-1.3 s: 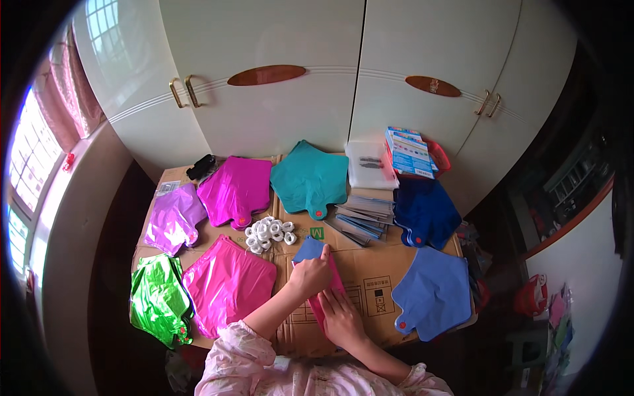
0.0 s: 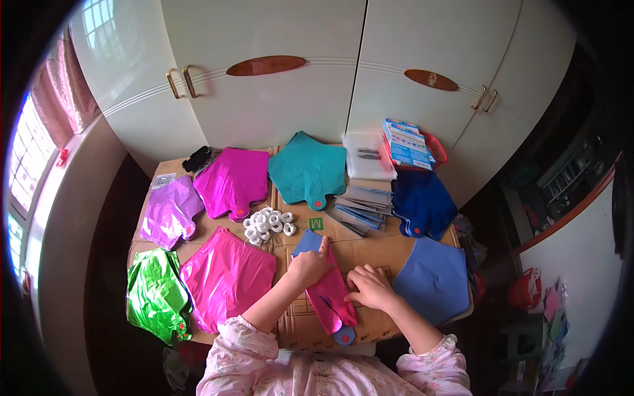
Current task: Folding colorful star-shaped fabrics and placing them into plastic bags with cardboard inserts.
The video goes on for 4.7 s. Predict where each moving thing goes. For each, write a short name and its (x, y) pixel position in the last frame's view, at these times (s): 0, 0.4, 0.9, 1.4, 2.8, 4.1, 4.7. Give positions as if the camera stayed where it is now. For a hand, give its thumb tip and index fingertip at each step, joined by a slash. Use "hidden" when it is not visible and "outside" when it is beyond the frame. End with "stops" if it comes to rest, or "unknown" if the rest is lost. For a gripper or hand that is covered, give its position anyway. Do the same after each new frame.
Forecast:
left hand: (333, 268)/(322, 237) (333, 266)/(322, 234) (333, 267)/(321, 233) (314, 270)/(299, 261) (325, 282)/(334, 263) (307, 273)/(278, 242) (311, 295)/(299, 289)
right hand: (346, 299)/(353, 285) (352, 315)/(350, 295) (335, 308)/(328, 296) (333, 306)/(326, 292) (332, 307)/(324, 294) (333, 306)/(323, 292) (331, 310)/(322, 299)

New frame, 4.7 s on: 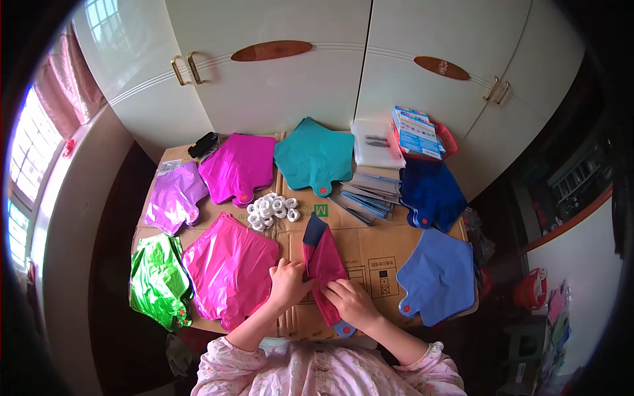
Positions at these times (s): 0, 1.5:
folded pink and blue star balloon bundle: (327, 273) (330, 288)
right hand: (333, 300)/(325, 288) (337, 296)/(340, 280)

